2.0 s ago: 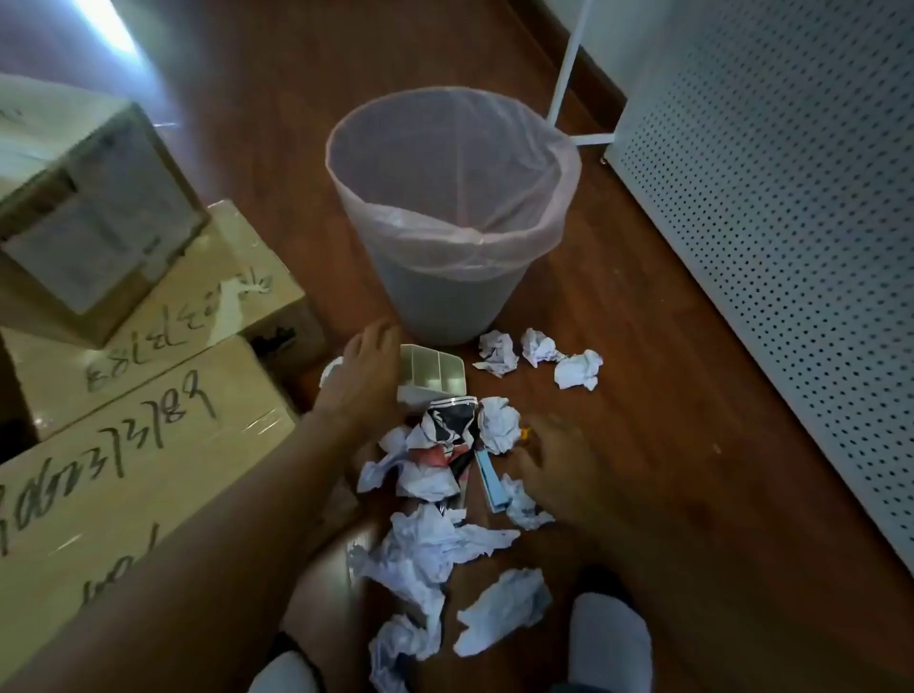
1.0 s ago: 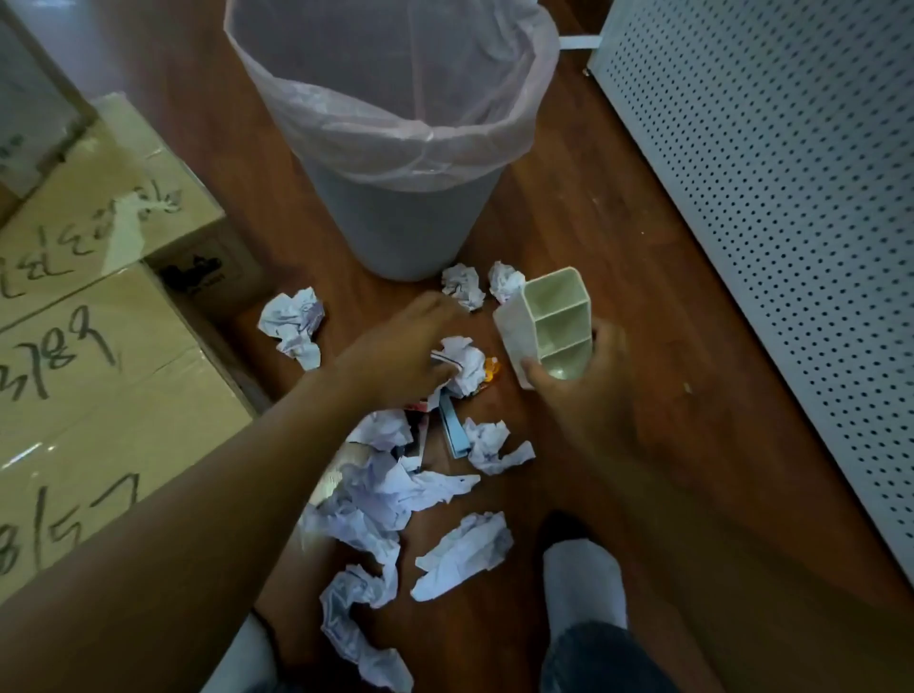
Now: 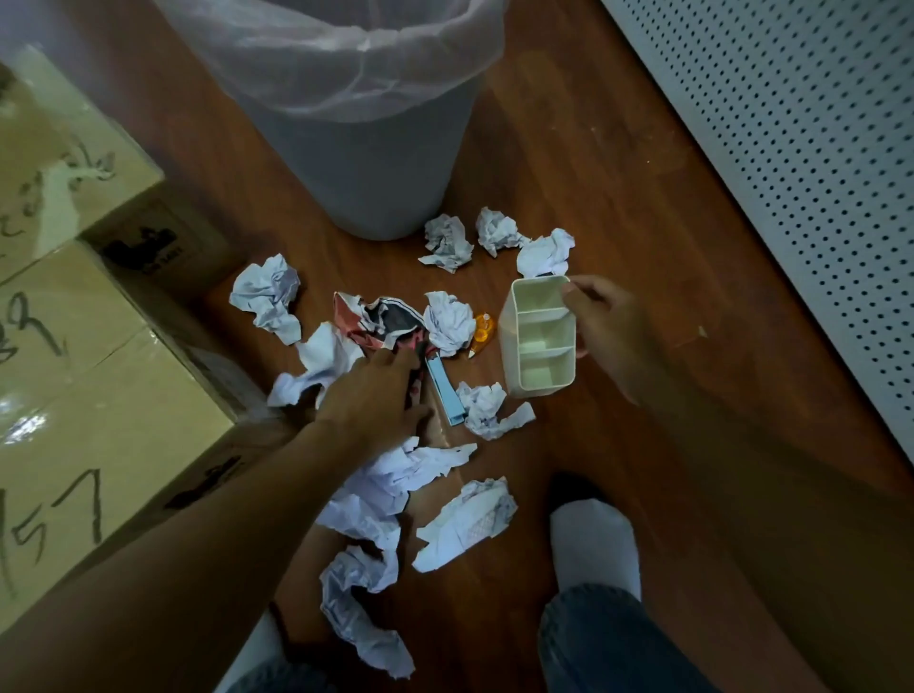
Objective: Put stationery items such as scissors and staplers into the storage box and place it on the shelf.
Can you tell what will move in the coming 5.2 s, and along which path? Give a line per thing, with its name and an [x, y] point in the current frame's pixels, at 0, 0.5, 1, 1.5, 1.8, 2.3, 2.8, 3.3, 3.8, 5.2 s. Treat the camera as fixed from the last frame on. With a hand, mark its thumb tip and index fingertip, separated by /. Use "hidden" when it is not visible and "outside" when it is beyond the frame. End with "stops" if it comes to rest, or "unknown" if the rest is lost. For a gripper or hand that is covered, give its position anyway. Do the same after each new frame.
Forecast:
black-handled pliers: hidden [412, 366] [417, 274] [515, 245] [521, 273] [533, 283] [529, 295] stops
pink scissors: [427, 360] [427, 360] [427, 360] [427, 360] [427, 360] [427, 360] [427, 360] [417, 354] [415, 325] [550, 214]
crumpled black, red and white paper: [380, 323] [343, 280] stops
left hand: [430, 402]/[416, 359] [411, 388]/[395, 349] [430, 305]/[432, 224] [521, 280]/[536, 195] [515, 294]/[542, 247] [509, 292]/[534, 240] [459, 293]/[478, 274] [429, 392]/[390, 345] [422, 364]/[424, 346] [549, 230]/[537, 203]
right hand: [571, 285]/[559, 283] [568, 293]/[556, 283] [565, 292]/[549, 282] [568, 294]/[547, 287] [571, 293]/[551, 288] [568, 294]/[551, 294] [569, 300]/[545, 293] [564, 295]/[542, 289] [562, 298]/[541, 292] [556, 331]/[552, 296]

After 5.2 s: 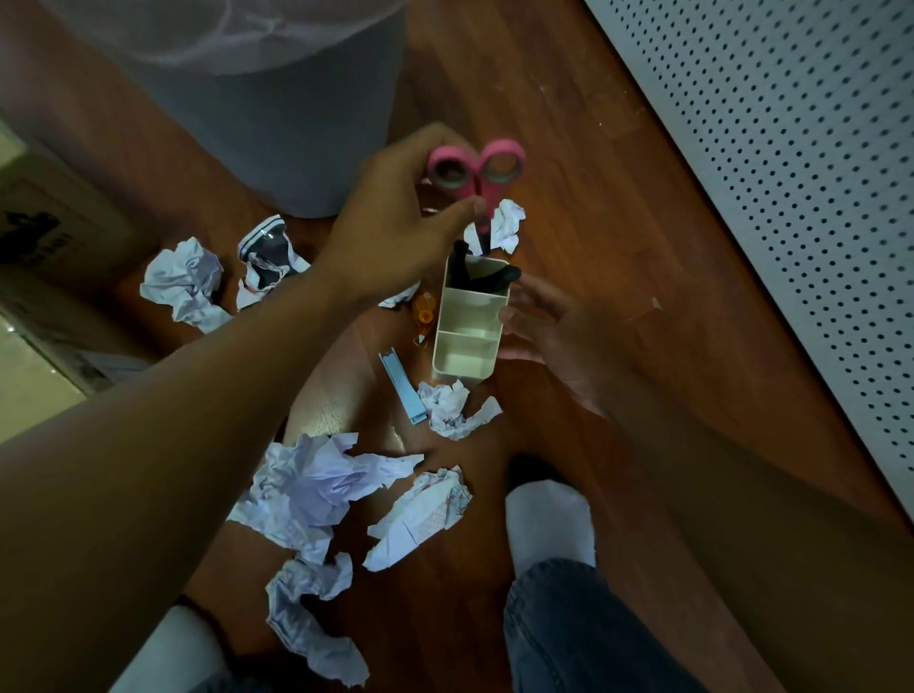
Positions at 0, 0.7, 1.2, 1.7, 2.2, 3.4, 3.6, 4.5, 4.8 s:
pink scissors: [478, 186] [485, 212] [497, 260] stops
light blue stapler: [403, 386] [403, 386] [403, 386] [407, 397] [384, 369] [452, 301] [451, 310] [463, 314] [463, 314]
orange correction tape: [424, 310] [424, 310] [424, 310] [424, 310] [424, 310] hidden hidden hidden [394, 346]
left hand: [485, 204]/[471, 173] [479, 236]/[478, 203] [482, 224]/[489, 209] [387, 413]/[412, 363] [401, 351]/[391, 346] [470, 291]/[441, 285] [472, 312]/[436, 302] [400, 341]/[402, 324] [392, 361]/[402, 332]

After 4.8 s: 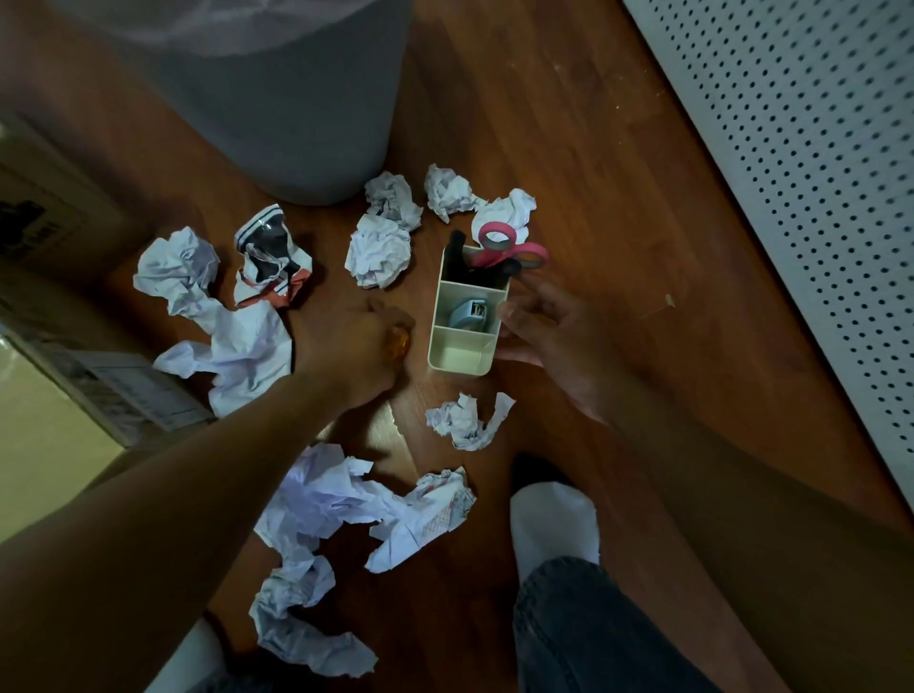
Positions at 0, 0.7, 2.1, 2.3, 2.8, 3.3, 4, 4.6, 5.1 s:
orange correction tape: [397, 342] [447, 342] hidden hidden hidden hidden hidden hidden hidden
left hand: [395, 358]/[406, 327] [443, 349]/[450, 318] unknown

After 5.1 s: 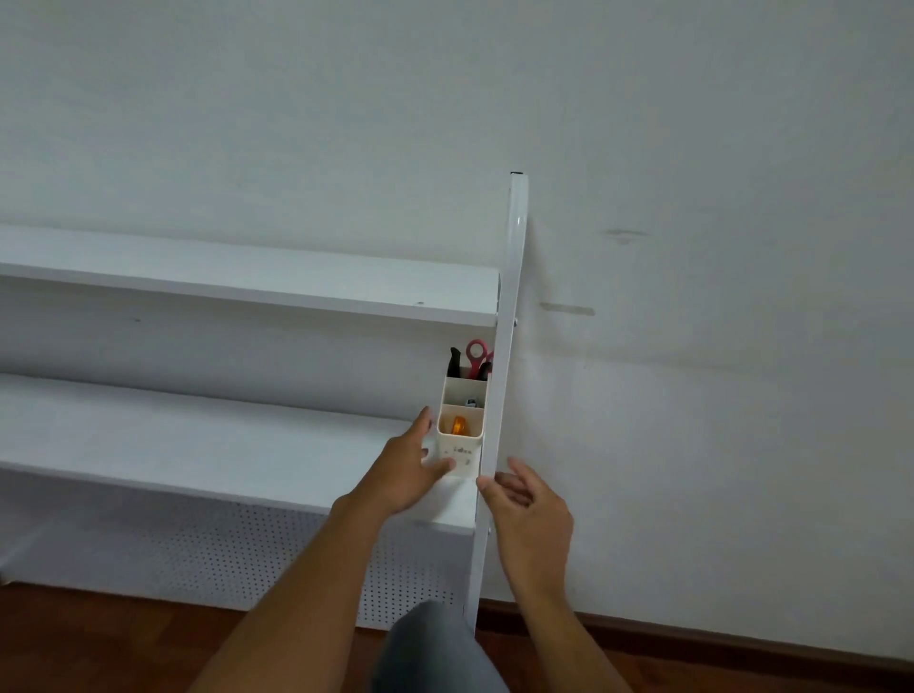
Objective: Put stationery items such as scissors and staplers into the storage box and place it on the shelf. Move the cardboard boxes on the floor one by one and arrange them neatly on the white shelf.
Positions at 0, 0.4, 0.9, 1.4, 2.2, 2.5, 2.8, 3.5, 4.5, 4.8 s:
cardboard box marked 38/57: hidden hidden hidden hidden hidden hidden hidden hidden outside [123, 155]
left hand: [455, 459]/[432, 405] [222, 568]/[227, 550] outside unknown
right hand: [483, 476]/[496, 463] [346, 561]/[345, 590] outside unknown

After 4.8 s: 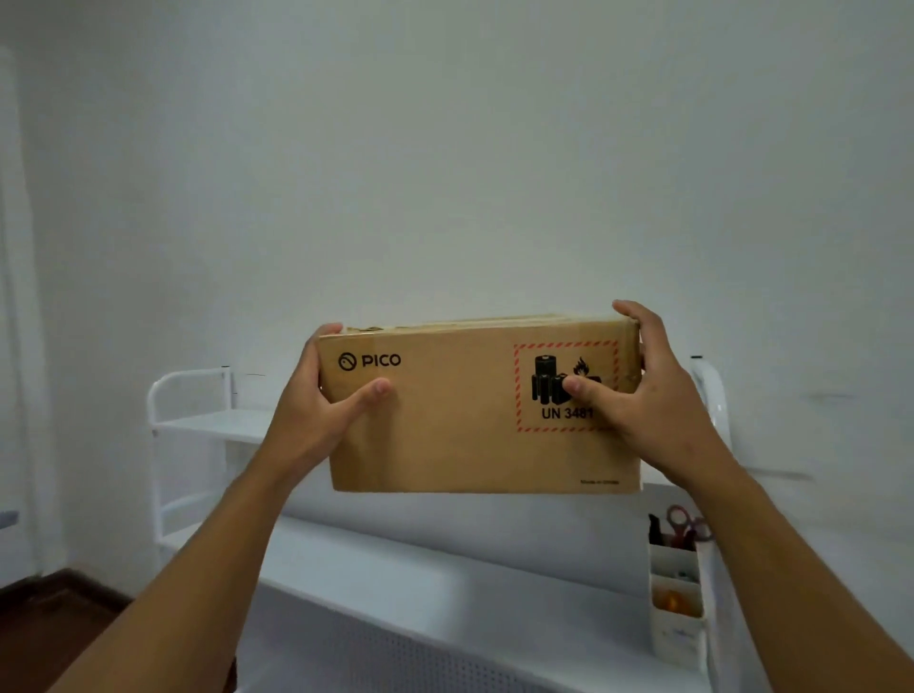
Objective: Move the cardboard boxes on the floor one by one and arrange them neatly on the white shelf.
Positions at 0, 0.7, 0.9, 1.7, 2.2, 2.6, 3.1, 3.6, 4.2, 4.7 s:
cardboard box marked 38/57: [483, 407] [562, 413] [565, 407] [574, 413] stops
cardboard box marked 48/57: hidden hidden hidden hidden hidden hidden hidden outside [4, 600] [254, 431]
left hand: [386, 384]/[350, 328] [504, 432]/[448, 372] [504, 442]/[468, 388] [320, 597]/[320, 588] outside unknown
right hand: [567, 379]/[609, 304] [643, 460]/[666, 393] [637, 464]/[665, 397] [432, 556]/[422, 553] outside outside outside outside [137, 499]/[194, 430] [332, 395]/[379, 337]

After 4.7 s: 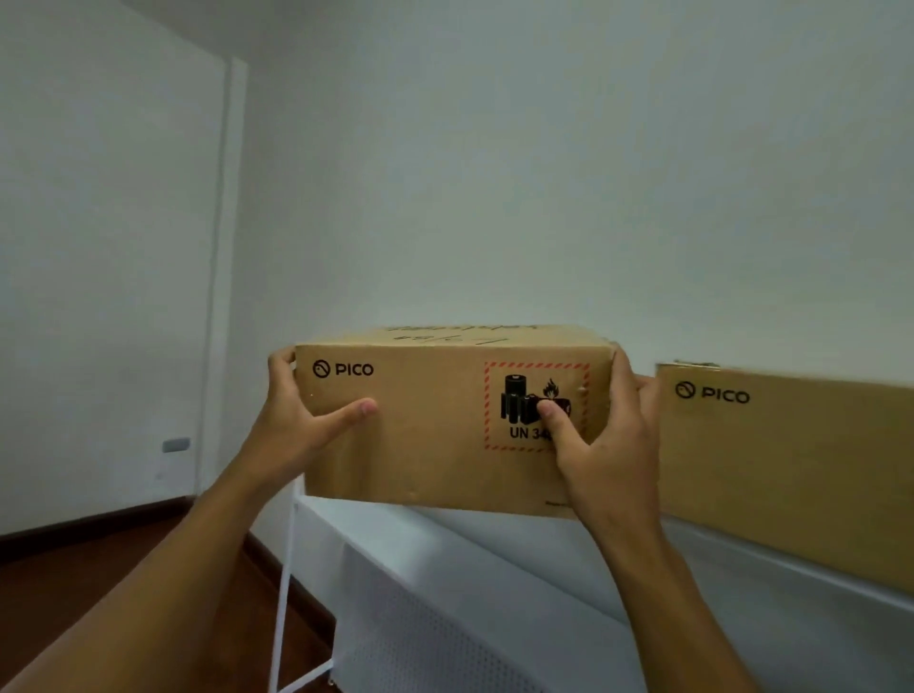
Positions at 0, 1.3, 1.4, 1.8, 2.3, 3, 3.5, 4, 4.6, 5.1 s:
cardboard box marked 48/57: [457, 424] [538, 413] stops
cardboard box marked 1/57: hidden hidden hidden hidden hidden hidden hidden hidden outside [106, 462]
left hand: [373, 405]/[316, 347] [565, 470]/[523, 406] [545, 472]/[509, 413] [350, 537]/[345, 526] outside unknown
right hand: [544, 400]/[608, 340] [742, 497]/[762, 430] [719, 499]/[720, 452] [451, 536]/[447, 524] outside unknown

